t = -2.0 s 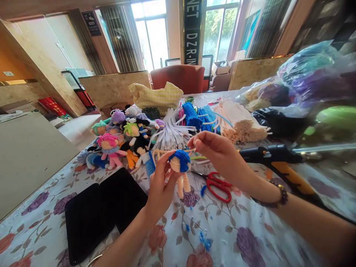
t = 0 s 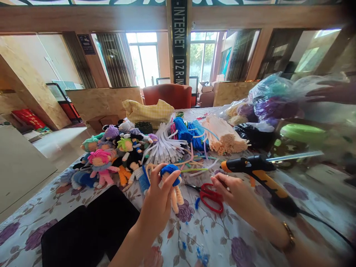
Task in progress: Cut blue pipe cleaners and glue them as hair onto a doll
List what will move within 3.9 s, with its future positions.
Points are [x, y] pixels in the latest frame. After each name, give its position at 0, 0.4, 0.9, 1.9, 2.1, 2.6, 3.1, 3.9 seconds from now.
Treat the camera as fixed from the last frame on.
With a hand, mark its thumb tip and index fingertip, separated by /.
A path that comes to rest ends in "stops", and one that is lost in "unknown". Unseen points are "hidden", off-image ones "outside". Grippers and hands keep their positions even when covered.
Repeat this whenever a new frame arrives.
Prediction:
red-handled scissors: [206, 195] [206, 195] [205, 192] [208, 204] [207, 206] [207, 208] stops
left hand: [168, 185]/[180, 173] [167, 186]/[179, 176] [164, 187]/[179, 180] [170, 187]/[178, 183] stops
right hand: [213, 178]/[219, 192] [212, 183]/[208, 189] [209, 195]/[206, 196] [196, 209]/[207, 223] [196, 212]/[208, 226] [198, 207]/[214, 229] [200, 211]/[218, 235] [199, 209]/[216, 240]

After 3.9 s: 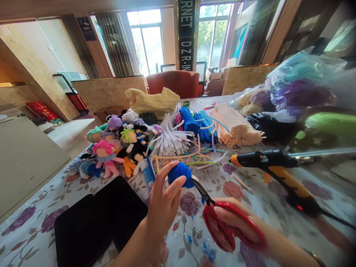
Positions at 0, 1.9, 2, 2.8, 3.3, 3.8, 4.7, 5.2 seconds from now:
pipe cleaner doll with blue hair: [181, 176] [184, 179] [185, 180] [181, 176] [180, 175] [174, 172] [178, 175] [178, 177]
red-handled scissors: [217, 211] [216, 213] [217, 214] [214, 209] [215, 209] [215, 204] [217, 210] [216, 214]
left hand: [176, 182]/[185, 180] [184, 184]/[197, 185] [184, 185]/[199, 191] [181, 180]/[196, 183] [183, 181]/[194, 182] [173, 177]/[186, 179] [176, 182]/[184, 182] [176, 184]/[183, 182]
right hand: [207, 206]/[225, 240] [219, 220]/[217, 229] [218, 224]/[217, 230] [215, 219]/[224, 229] [212, 216]/[227, 227] [212, 205]/[210, 215] [219, 212]/[208, 227] [223, 214]/[211, 230]

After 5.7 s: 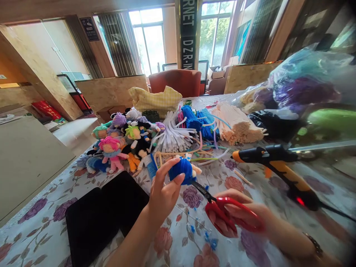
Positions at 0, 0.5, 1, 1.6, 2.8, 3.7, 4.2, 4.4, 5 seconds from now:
pipe cleaner doll with blue hair: [182, 170] [183, 171] [182, 171] [183, 172] [183, 170] [184, 167] [176, 161] [170, 160] [176, 165]
red-handled scissors: [217, 205] [217, 204] [218, 204] [219, 205] [212, 205] [212, 202] [216, 180] [224, 171] [222, 176]
left hand: [179, 176]/[185, 176] [180, 178]/[187, 177] [178, 177]/[186, 178] [179, 177]/[186, 178] [188, 181]/[192, 184] [191, 175]/[195, 180] [173, 168]/[185, 161] [172, 167]/[175, 155] [179, 164]/[171, 155]
right hand: [226, 206]/[209, 213] [227, 205]/[217, 213] [227, 201]/[218, 211] [227, 200]/[223, 218] [214, 210]/[217, 226] [212, 207]/[219, 223] [216, 179]/[209, 192] [220, 171]/[216, 172] [223, 173]/[220, 180]

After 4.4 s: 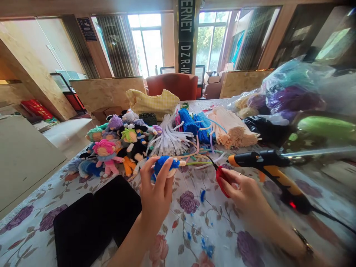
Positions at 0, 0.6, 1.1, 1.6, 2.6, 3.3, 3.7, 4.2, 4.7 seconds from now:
pipe cleaner doll with blue hair: [167, 165] [173, 170] [171, 170] [174, 174] [177, 180] stops
red-handled scissors: [220, 176] [218, 182] [238, 188] stops
left hand: [169, 172]/[172, 161] [176, 169]/[168, 159] [173, 165]/[163, 163] [180, 168]/[164, 168] [225, 187]/[230, 198] [218, 186]/[224, 198] [209, 181]/[213, 194] [218, 185]/[222, 192] [214, 182]/[222, 195]
right hand: [216, 176]/[213, 177] [219, 178]/[217, 185] [212, 181]/[216, 190] [220, 179]/[222, 190] [222, 189]/[219, 191] [221, 188]/[214, 185] [222, 184]/[217, 182] [219, 187]/[213, 184] [219, 186]/[210, 188]

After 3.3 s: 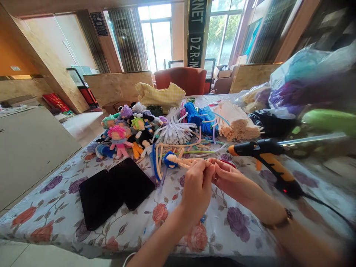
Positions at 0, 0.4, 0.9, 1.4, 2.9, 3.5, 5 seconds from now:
short blue pipe cleaner piece: [200, 177] [200, 177] [200, 177] [200, 177] [200, 177] [200, 177] [206, 163]
left hand: [212, 165]/[217, 176] [204, 161]/[208, 171] [212, 165]/[215, 171] [209, 162]/[215, 173] [203, 172]/[207, 185] [181, 178]/[187, 180] [205, 166]/[205, 163]
right hand: [214, 165]/[209, 164] [215, 163]/[212, 162] [213, 166]/[208, 164] [212, 163]/[205, 166] [217, 164]/[216, 163] [212, 172]/[206, 176] [210, 163]/[209, 173]

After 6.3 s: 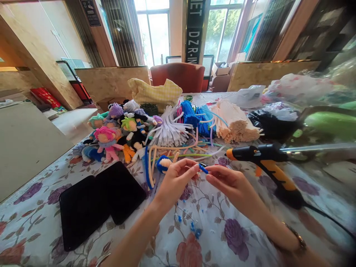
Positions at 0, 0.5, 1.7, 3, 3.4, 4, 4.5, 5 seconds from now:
red-handled scissors: [224, 175] [224, 175] [224, 175] [224, 175] [224, 175] [224, 175] [215, 174] [211, 169]
short blue pipe cleaner piece: [203, 168] [208, 178] [192, 167] [202, 172] [207, 173] [208, 176] [201, 169] [193, 161]
left hand: [202, 166]/[202, 170] [210, 174]/[209, 180] [191, 161]/[187, 166] [210, 175]/[206, 174] [206, 172]/[205, 175] [210, 176]/[206, 181] [203, 169]/[199, 173] [196, 162]/[190, 166]
right hand: [206, 175]/[201, 175] [207, 174]/[208, 182] [199, 195]/[199, 199] [205, 176]/[203, 185] [211, 171]/[209, 181] [211, 171]/[212, 183] [218, 176]/[217, 175] [211, 170]/[207, 174]

